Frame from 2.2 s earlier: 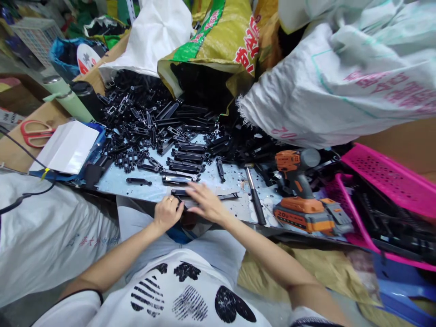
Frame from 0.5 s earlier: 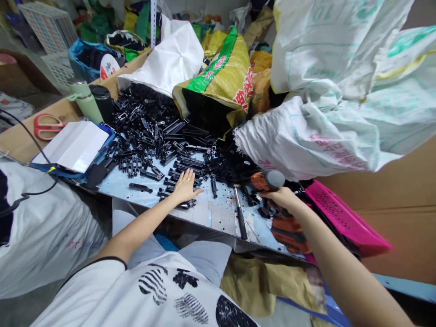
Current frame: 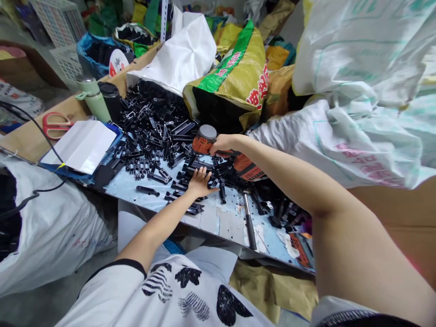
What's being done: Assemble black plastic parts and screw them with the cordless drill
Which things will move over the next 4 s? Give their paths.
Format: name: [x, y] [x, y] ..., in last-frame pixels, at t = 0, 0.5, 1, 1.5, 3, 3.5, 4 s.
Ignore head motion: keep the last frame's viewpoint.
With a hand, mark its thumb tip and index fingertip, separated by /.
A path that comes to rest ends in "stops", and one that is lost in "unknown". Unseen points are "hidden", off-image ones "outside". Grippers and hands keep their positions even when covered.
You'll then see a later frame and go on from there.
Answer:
orange and grey cordless drill: [226, 153] [221, 158] [214, 171] [205, 185] hidden [252, 175] [248, 188]
left hand: [218, 189]/[210, 173] [218, 188]/[210, 172] [212, 203]/[201, 184] [212, 205]/[203, 186] [197, 216]/[196, 196] [196, 214]/[195, 194] [196, 214]/[194, 193]
right hand: [211, 155]/[215, 154] [209, 164]/[214, 164] [202, 177]/[204, 175] [195, 188]/[195, 185] unknown

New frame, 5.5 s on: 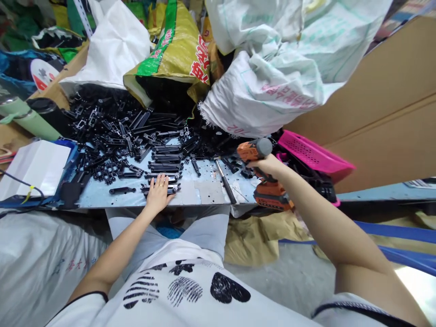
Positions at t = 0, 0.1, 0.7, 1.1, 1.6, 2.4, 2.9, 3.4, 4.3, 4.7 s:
bunch of assembled black plastic parts: [166, 162] [166, 162] [166, 162] [166, 162] [165, 165] [171, 182] [22, 186] outside hidden hidden
folded black plastic assembly: [161, 193] [161, 193] [162, 192] [163, 183] [164, 182] hidden hidden hidden hidden hidden
flat black plastic bar: hidden hidden hidden hidden hidden hidden hidden hidden [142, 154] [174, 166]
short black plastic link: hidden hidden hidden hidden hidden hidden hidden hidden [128, 163] [158, 190]
left hand: [175, 193]/[168, 177] [176, 193]/[169, 177] [150, 194]/[150, 192] [149, 179]/[149, 182] [168, 186]/[168, 190] unknown
right hand: [243, 167]/[244, 163] [248, 162]/[251, 160] [246, 163]/[249, 160] [248, 154]/[261, 149] [171, 150]/[164, 150] [168, 177]/[167, 172] [22, 190]/[38, 177] outside [147, 153]/[142, 149] [174, 166]/[173, 159]

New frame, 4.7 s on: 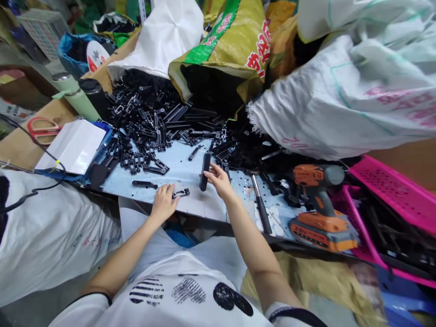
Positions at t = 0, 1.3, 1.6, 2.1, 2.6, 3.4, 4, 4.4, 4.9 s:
flat black plastic bar: [205, 172] [204, 198] [204, 188] [196, 189] [198, 200] [194, 194] [185, 194] stops
short black plastic link: [181, 193] [193, 189] [196, 187] hidden hidden hidden hidden hidden hidden
long forked black plastic arm: hidden hidden hidden hidden hidden [214, 194] [208, 208] [208, 207] [209, 202]
left hand: [178, 197]/[176, 186] [194, 192]/[195, 182] [196, 191]/[199, 182] [190, 187]/[193, 178] [189, 195]/[201, 192] [198, 198]/[200, 191] [200, 199]/[203, 192] [203, 213]/[201, 193] [207, 210]/[204, 196]
right hand: [205, 173]/[205, 163] [205, 188]/[199, 177] [202, 192]/[199, 178] [194, 191]/[193, 177] [268, 153]/[263, 157] [225, 191]/[223, 188] [210, 212]/[213, 208] [208, 209]/[211, 205] [211, 206]/[215, 203]

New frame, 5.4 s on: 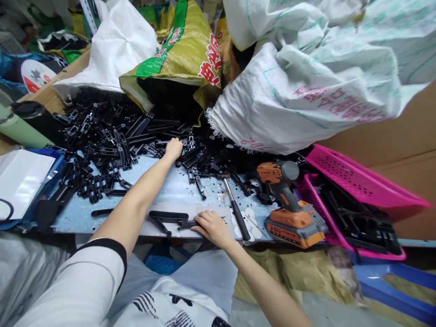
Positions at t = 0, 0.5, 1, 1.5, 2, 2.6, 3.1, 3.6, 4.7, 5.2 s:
flat black plastic bar: [169, 216] [169, 216] [169, 216] [166, 217] [168, 219] [167, 216] [176, 218] [178, 294] [154, 181] [154, 181]
long forked black plastic arm: [193, 223] [198, 223] [198, 223] [198, 223] [198, 223] [192, 221] [194, 223] [200, 294] hidden hidden
thin glossy black strip: hidden hidden hidden [183, 163] [168, 216] [170, 214] hidden hidden hidden hidden
short black plastic link: hidden hidden hidden hidden hidden hidden hidden hidden [144, 186] [157, 207]
left hand: [179, 147]/[181, 147] [157, 178]/[155, 181] [150, 203]/[157, 202] [145, 207]/[146, 203] [152, 217]/[157, 210] [177, 230]/[179, 212] [179, 224]/[170, 215] [149, 305]/[183, 257] [151, 182]/[144, 181] [159, 209]/[161, 196]
right hand: [193, 228]/[195, 221] [202, 202]/[201, 198] [179, 154]/[179, 153] [178, 173]/[177, 172] [187, 212]/[188, 215] [184, 220]/[182, 219] [192, 229]/[203, 220] [191, 255]/[169, 235] [175, 201]/[183, 186] [169, 205]/[164, 194]

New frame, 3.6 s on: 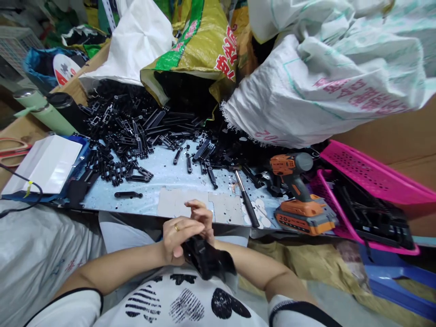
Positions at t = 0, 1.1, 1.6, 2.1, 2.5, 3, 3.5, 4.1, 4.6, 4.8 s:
flat black plastic bar: [202, 254] [172, 167] stops
flat black plastic bar: hidden [194, 190] [192, 194] [185, 190] [184, 203] [179, 197] [173, 198] [170, 200] [183, 200] [183, 200]
short black plastic link: hidden [165, 170] [175, 191] [179, 189] hidden hidden hidden hidden [175, 211] [175, 211]
long forked black plastic arm: hidden hidden hidden hidden hidden [224, 155] [199, 208] [196, 204] [205, 208] [211, 206]
left hand: [180, 257]/[205, 228] [172, 167]/[165, 166] [179, 191]/[180, 180] [177, 189]/[182, 178] [181, 203]/[192, 197] [178, 199]/[182, 191] [189, 202]/[190, 194] [190, 210]/[186, 198] [210, 156]/[209, 155] [205, 156]/[205, 156]
right hand: [212, 226]/[190, 211] [191, 186]/[198, 174] [188, 188]/[182, 179] [182, 196]/[182, 179] [218, 167]/[217, 160] [219, 151]/[233, 140] [204, 213]/[206, 208] [202, 207]/[204, 201] [209, 209]/[209, 202] [219, 164]/[216, 163]

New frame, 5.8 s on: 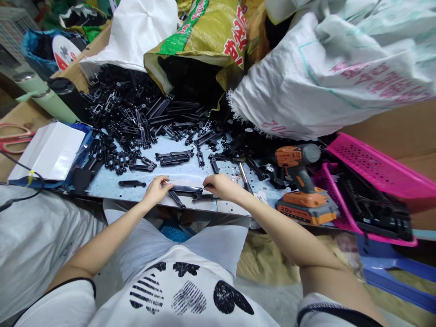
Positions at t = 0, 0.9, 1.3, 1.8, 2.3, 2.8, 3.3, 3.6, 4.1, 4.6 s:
flat black plastic bar: [186, 192] [190, 192] [203, 252] [177, 162] [175, 159] stops
long forked black plastic arm: [211, 197] [205, 198] [219, 259] hidden hidden hidden hidden hidden hidden hidden
flat black plastic bar: hidden hidden hidden hidden [194, 162] [193, 178] [189, 175] [188, 182] [181, 180] [182, 186]
short black plastic link: hidden hidden hidden hidden [157, 167] [176, 178] [181, 177] [178, 181] [173, 188] [176, 200]
left hand: [171, 184]/[169, 181] [191, 195]/[181, 191] [180, 248]/[196, 241] [183, 170]/[185, 160] [156, 171]/[155, 169] [179, 179]/[178, 171] [182, 181]/[185, 171] [180, 177]/[181, 166] [168, 179]/[163, 169] [179, 188]/[184, 181]
right hand: [206, 188]/[202, 190] [205, 202]/[217, 197] [215, 229]/[196, 220] [206, 140]/[201, 134] [196, 157]/[194, 151] [190, 179]/[186, 173] [191, 175]/[183, 165] [187, 175]/[181, 161] [174, 153]/[170, 145] [188, 143]/[184, 141]

